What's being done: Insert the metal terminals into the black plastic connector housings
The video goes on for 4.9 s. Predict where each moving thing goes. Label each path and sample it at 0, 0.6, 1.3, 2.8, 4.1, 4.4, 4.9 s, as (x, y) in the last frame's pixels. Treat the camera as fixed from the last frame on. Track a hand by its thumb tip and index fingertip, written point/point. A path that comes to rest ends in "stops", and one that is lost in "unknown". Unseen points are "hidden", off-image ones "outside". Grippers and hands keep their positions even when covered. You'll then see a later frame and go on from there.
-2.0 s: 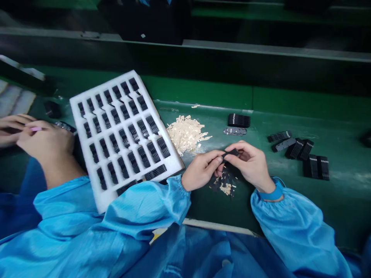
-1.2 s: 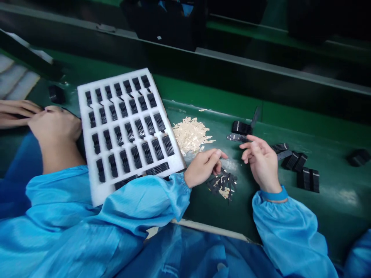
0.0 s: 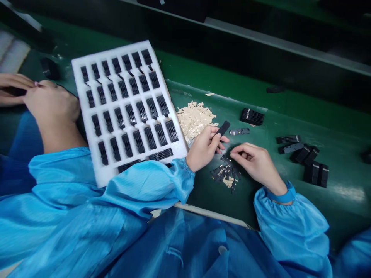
flat black plastic housing: (221, 130) (221, 138) (230, 153) (217, 134) (208, 128) (213, 133) (227, 149)
small black flex terminal strip: hidden (233, 150) (244, 145) (236, 142) (224, 139) (226, 136) (235, 146)
left hand: (221, 134)/(220, 134) (228, 144)/(226, 142) (231, 159)/(227, 160) (220, 141)/(214, 146) (218, 127)/(214, 129) (225, 135)/(222, 136) (227, 149)/(230, 146)
right hand: (232, 154)/(232, 153) (235, 152)/(233, 153) (243, 145)/(246, 146) (238, 145)/(237, 147) (234, 143)/(231, 144) (232, 142)/(232, 147) (241, 144)/(236, 154)

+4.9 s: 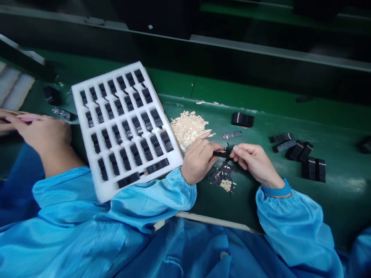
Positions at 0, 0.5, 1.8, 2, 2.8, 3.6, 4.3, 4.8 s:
flat black plastic housing: (220, 154) (218, 144) (225, 147) (225, 146) (225, 146) (225, 147) (224, 145) (226, 148)
right hand: (233, 147)/(230, 158) (231, 149)/(235, 149) (227, 150)/(231, 151) (227, 150)/(231, 151) (227, 149)/(231, 151) (227, 149)/(231, 151) (233, 149)/(233, 145) (230, 151)/(232, 151)

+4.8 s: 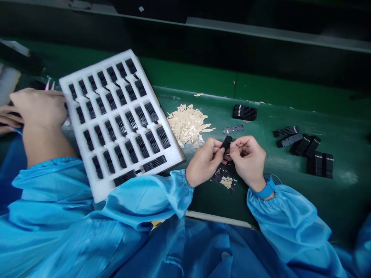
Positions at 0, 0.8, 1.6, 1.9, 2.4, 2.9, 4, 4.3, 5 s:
flat black plastic housing: (226, 144) (226, 143) (228, 142) (228, 143) (231, 147) (237, 148) (235, 147) (241, 161) (228, 151)
left hand: (226, 149)/(224, 149) (222, 149)/(224, 146) (226, 149)/(227, 149) (226, 149)/(227, 150) (228, 150)/(226, 156) (228, 151)/(229, 155) (230, 149)/(225, 155) (231, 159)/(226, 163) (225, 151)/(225, 156)
right hand: (231, 147)/(233, 146) (230, 145)/(233, 145) (233, 143)/(236, 145) (232, 142)/(236, 146) (232, 150)/(233, 147) (239, 143)/(241, 145) (235, 143)/(231, 137) (239, 147)/(232, 158) (237, 140)/(230, 141)

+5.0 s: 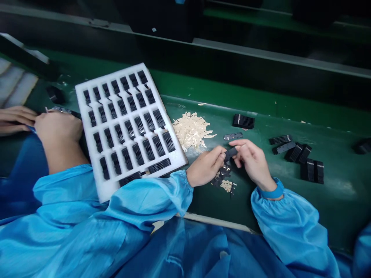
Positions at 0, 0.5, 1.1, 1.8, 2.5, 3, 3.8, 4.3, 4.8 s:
flat black plastic housing: (230, 154) (304, 103) stops
flat black plastic housing: (233, 136) (232, 137) (233, 145) (227, 150) (205, 130) (218, 149) (211, 142) (214, 145) (214, 144)
left hand: (226, 155)/(226, 160) (222, 144)/(226, 155) (214, 139)/(219, 141) (220, 140)/(223, 145) (207, 131)/(210, 135) (230, 155)/(228, 151) (219, 146)/(216, 148) (223, 149)/(218, 152) (224, 148)/(221, 146)
right hand: (237, 145)/(230, 147) (239, 140)/(238, 135) (234, 148)/(232, 142) (233, 151)/(230, 150) (215, 163)/(214, 166) (232, 153)/(232, 156) (242, 144)/(240, 158) (230, 152)/(228, 153) (226, 155)/(225, 156)

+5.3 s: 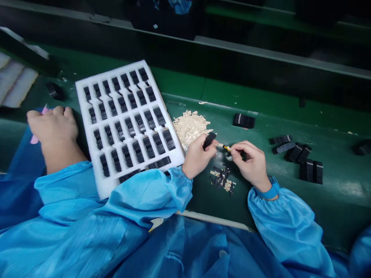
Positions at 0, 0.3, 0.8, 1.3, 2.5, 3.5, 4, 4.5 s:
flat black plastic housing: (209, 141) (199, 133) (215, 146) (218, 149) (222, 154) (228, 147) stops
left hand: (217, 143)/(214, 146) (212, 139)/(207, 136) (223, 150)/(221, 151) (223, 151)/(222, 151) (223, 154)/(225, 154) (226, 152)/(230, 151) stops

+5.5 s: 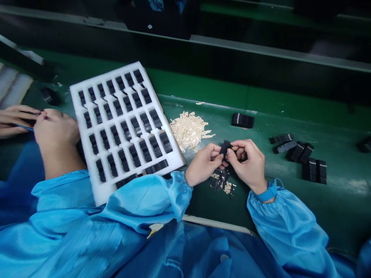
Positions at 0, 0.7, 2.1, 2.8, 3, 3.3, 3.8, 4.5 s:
flat black plastic housing: (224, 148) (225, 151) (229, 150) (227, 151) (228, 152) (229, 152) stops
left hand: (226, 155)/(224, 154) (226, 158)/(225, 156) (226, 155)/(227, 155) (226, 152)/(226, 158) (227, 153)/(226, 159) (228, 154)/(227, 160) (228, 155)/(227, 161) (228, 156)/(228, 158)
right hand: (232, 150)/(231, 146) (231, 152)/(233, 153) (233, 147)/(236, 150) (235, 149)/(235, 148) (238, 147)/(238, 147) (238, 147)/(240, 151) (244, 141)/(241, 140) (225, 155)/(222, 149)

